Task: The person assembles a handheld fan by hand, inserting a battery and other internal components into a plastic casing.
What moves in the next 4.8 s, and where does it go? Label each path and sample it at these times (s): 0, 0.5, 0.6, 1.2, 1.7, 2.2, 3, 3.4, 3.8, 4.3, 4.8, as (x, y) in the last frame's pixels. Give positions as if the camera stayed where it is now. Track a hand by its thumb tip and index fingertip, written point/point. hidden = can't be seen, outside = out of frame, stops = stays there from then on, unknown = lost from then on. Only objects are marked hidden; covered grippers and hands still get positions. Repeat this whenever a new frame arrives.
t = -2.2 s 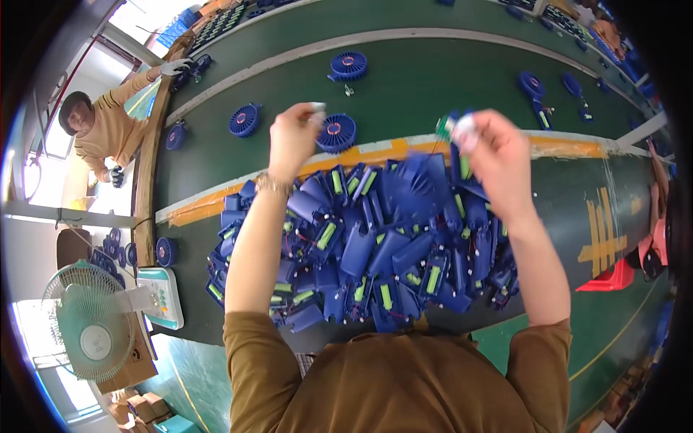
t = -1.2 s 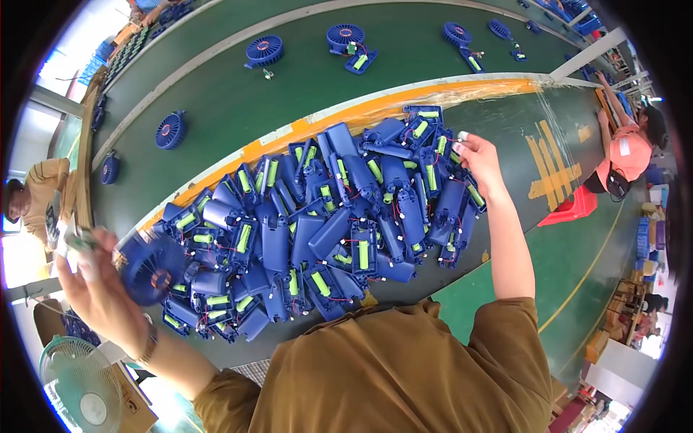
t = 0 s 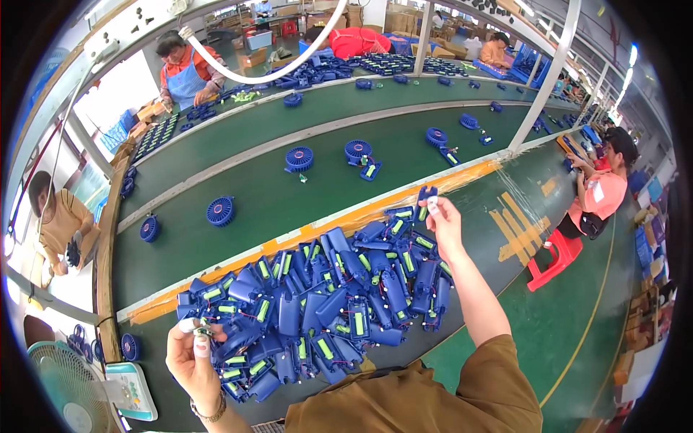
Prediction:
round blue fan head with wired circuit board: (236, 338) (296, 324) (297, 323) (297, 317) (297, 313) (351, 135) (363, 154) stops
blue casing with green battery: (426, 202) (335, 277) (330, 282) (311, 317) (319, 304) (358, 165) (381, 175) stops
round blue fan head with wired circuit board: (299, 159) (299, 159) (299, 159) (299, 159) (299, 159) (299, 159) (336, 171) (308, 215) (308, 270) (307, 298) (296, 299)
blue casing with green battery: hidden hidden hidden hidden hidden hidden (401, 256) (401, 256) (364, 261) (361, 264) (352, 299)
left hand: (204, 342)/(201, 329) (308, 303)/(309, 288) (313, 307)/(313, 293) (303, 315)/(300, 309) (305, 300)/(303, 295) (334, 170)/(339, 163) (328, 160)/(330, 165) (297, 224)/(290, 209) (319, 277)/(320, 263) (320, 297)/(322, 284) (312, 302)/(322, 290)
right hand: (432, 208)/(428, 203) (352, 297)/(352, 287) (342, 306)/(346, 297) (322, 308)/(331, 303) (314, 296)/(319, 290) (365, 167)/(367, 164) (410, 198)/(414, 198) (403, 213)/(402, 215) (377, 262)/(373, 258) (347, 300)/(349, 293) (343, 297)/(344, 290)

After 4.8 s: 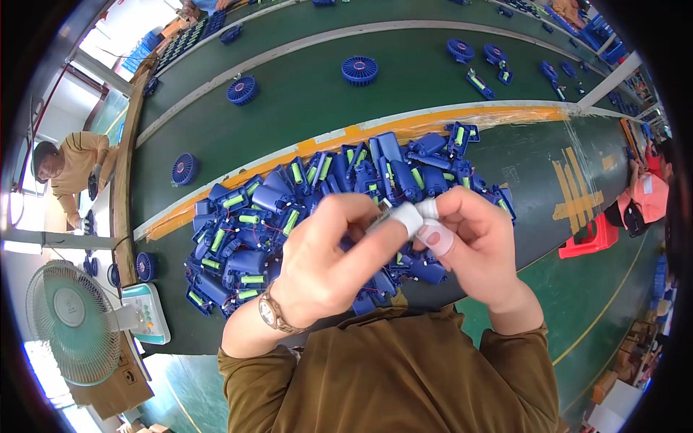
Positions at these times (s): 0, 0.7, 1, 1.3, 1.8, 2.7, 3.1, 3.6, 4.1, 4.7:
round blue fan head with wired circuit board: (374, 262) (346, 260) (335, 264) (330, 269) (348, 104) (406, 61) stops
blue casing with green battery: (424, 240) (407, 233) (397, 242) (384, 240) (368, 80) (432, 76) stops
round blue fan head with wired circuit board: (360, 70) (360, 70) (360, 70) (360, 70) (360, 70) (440, 83) (463, 89) (362, 126) (481, 269) (437, 430)
blue casing with green battery: hidden hidden hidden hidden hidden (491, 150) (501, 136) (531, 159) (523, 177) (394, 329)
left hand: (371, 239)/(393, 226) (360, 239)/(353, 223) (346, 241)/(339, 229) (330, 258)/(325, 250) (347, 96)/(347, 91) (448, 100)/(445, 88) (444, 94)/(446, 82) (344, 75)/(345, 62) (370, 218)/(383, 183) (345, 393)/(347, 370)
right hand: (421, 242)/(424, 230) (387, 234)/(396, 224) (369, 238)/(383, 230) (349, 257)/(358, 244) (459, 141)/(455, 126) (489, 168)/(487, 152) (491, 147)/(490, 130) (510, 158)/(514, 148) (503, 180)/(503, 176) (366, 305)/(359, 301)

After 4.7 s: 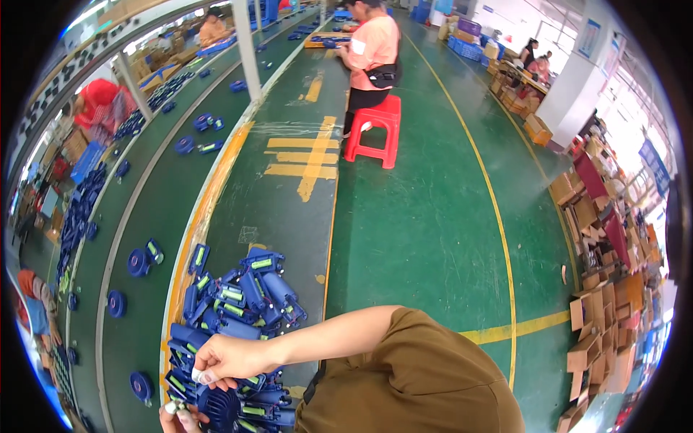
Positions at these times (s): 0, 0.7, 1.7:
round blue fan head with wired circuit board: (219, 409) (270, 432) (127, 292)
blue casing with green battery: (247, 381) outside (112, 292)
left hand: (188, 426)/(182, 416) outside (125, 300)/(124, 294)
right hand: (207, 388)/(209, 389) outside (185, 272)/(178, 267)

